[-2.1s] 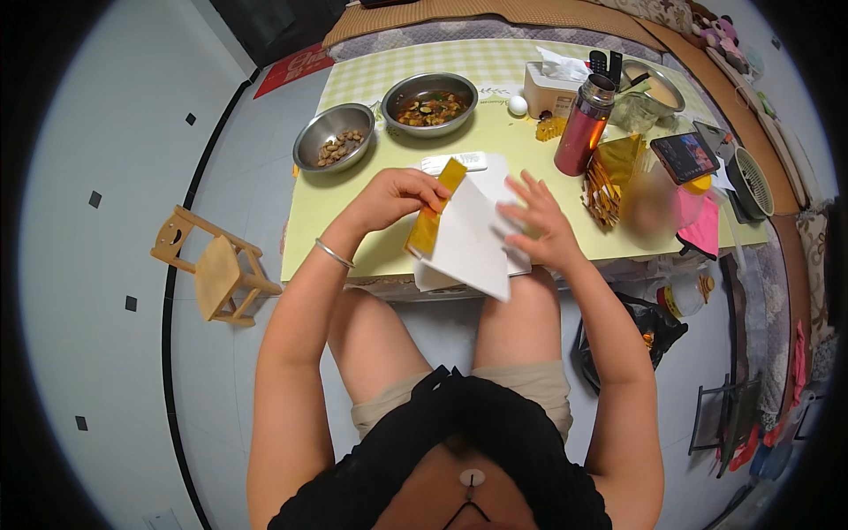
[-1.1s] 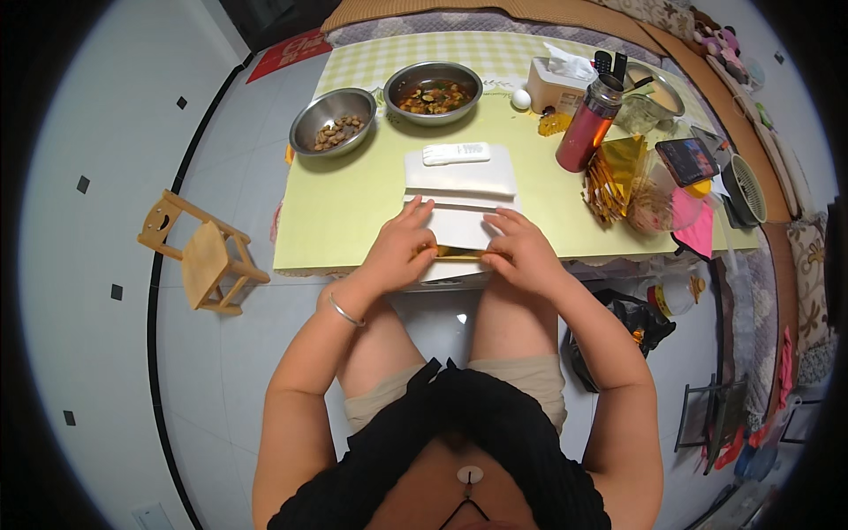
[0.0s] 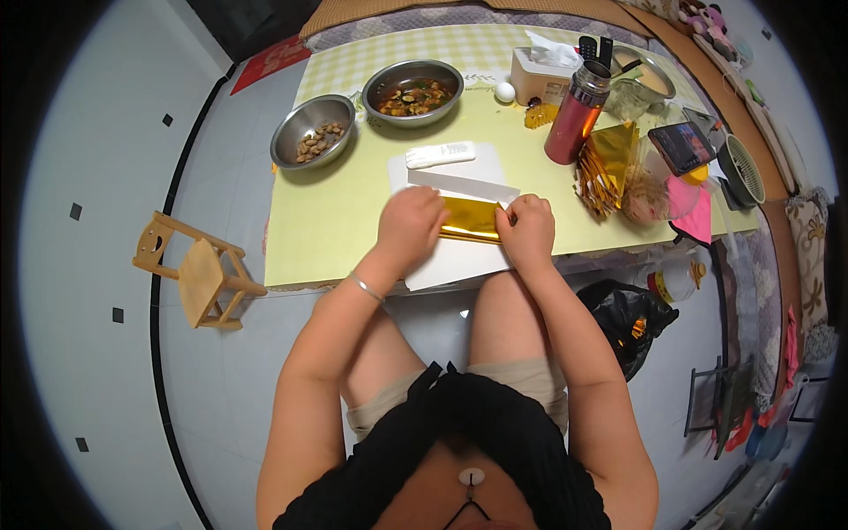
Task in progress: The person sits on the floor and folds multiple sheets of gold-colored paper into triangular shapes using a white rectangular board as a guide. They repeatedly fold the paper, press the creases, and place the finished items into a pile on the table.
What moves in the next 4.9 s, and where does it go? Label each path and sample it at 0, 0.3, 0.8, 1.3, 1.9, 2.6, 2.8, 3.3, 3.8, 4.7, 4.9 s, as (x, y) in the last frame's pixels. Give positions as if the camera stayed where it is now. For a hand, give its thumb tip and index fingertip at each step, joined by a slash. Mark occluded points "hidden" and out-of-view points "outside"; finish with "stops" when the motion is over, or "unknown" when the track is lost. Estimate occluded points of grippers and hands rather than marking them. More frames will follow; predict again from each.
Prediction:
gold foil paper sheet with white backing: (464, 212) (459, 210) (460, 210) (462, 209) (464, 212) (454, 208) (450, 206) (448, 202) (447, 212) (451, 234) (448, 234)
left hand: (448, 222)/(441, 202) (468, 258)/(455, 205) (467, 257)/(455, 208) (468, 255)/(464, 209) (444, 267)/(441, 211) (472, 244)/(462, 241) (465, 231)/(452, 236) (464, 225)/(452, 232) (438, 246)/(432, 223) (418, 264)/(428, 249) (415, 259)/(426, 248)
right hand: (500, 213)/(510, 220) (503, 213)/(512, 219) (505, 215)/(514, 220) (508, 216)/(517, 206) (484, 272)/(496, 229) (488, 233)/(494, 231) (487, 218)/(496, 215) (488, 226)/(483, 199) (463, 284)/(455, 236) (489, 278)/(466, 257) (491, 280)/(466, 260)

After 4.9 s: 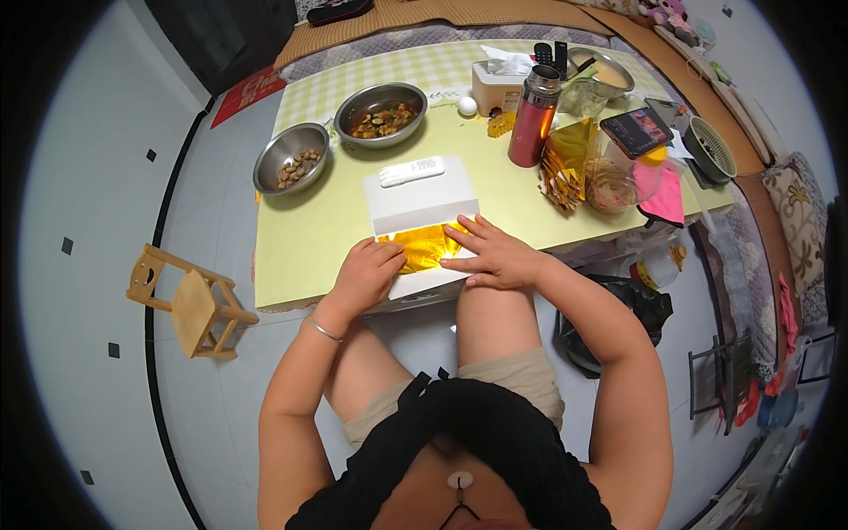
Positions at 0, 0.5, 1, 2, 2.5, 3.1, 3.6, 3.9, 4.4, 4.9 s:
left hand: (394, 270)/(403, 258) (409, 270)/(408, 258) (395, 254)/(389, 231) (391, 257)/(386, 234) (426, 259)/(417, 245) (419, 258)/(413, 247) (408, 250)/(404, 243) (422, 272)/(415, 243) (435, 307)/(434, 264) (391, 267)/(392, 253)
right hand: (468, 283)/(442, 266) (426, 273)/(433, 260) (432, 264)/(444, 266) (433, 266)/(418, 243) (447, 246)/(433, 216) (450, 227)/(445, 224) (442, 233)/(432, 230) (446, 247)/(433, 220) (449, 271)/(435, 217) (464, 253)/(452, 225)

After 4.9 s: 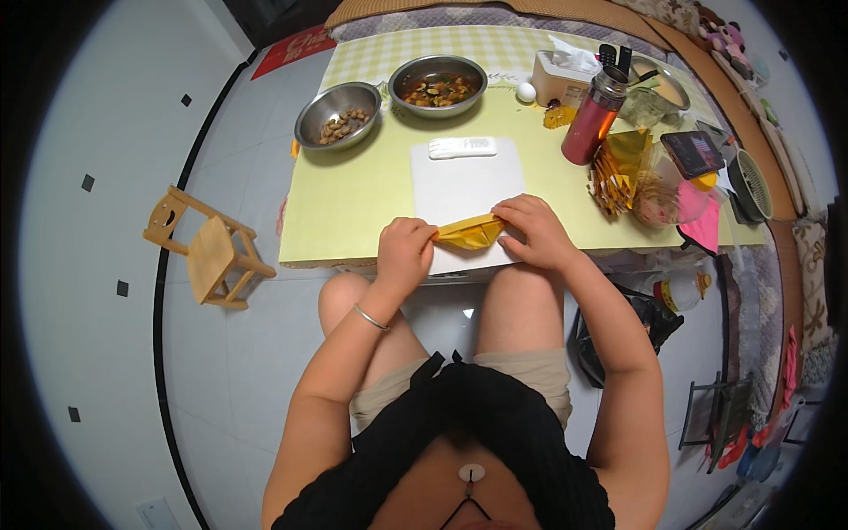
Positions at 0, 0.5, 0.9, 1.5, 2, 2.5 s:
gold foil paper sheet with white backing: (468, 232) (457, 195) (456, 208) (512, 219) (583, 170) (621, 156)
left hand: (429, 240)/(433, 226) (407, 214)/(405, 212) (407, 225)/(407, 214) (465, 234)/(463, 230) (576, 183)/(571, 181) (609, 178)/(602, 177)
right hand: (505, 239)/(498, 209) (505, 206)/(507, 203) (509, 217)/(504, 214) (560, 228)/(556, 227) (626, 263)/(614, 258) (602, 284)/(595, 278)

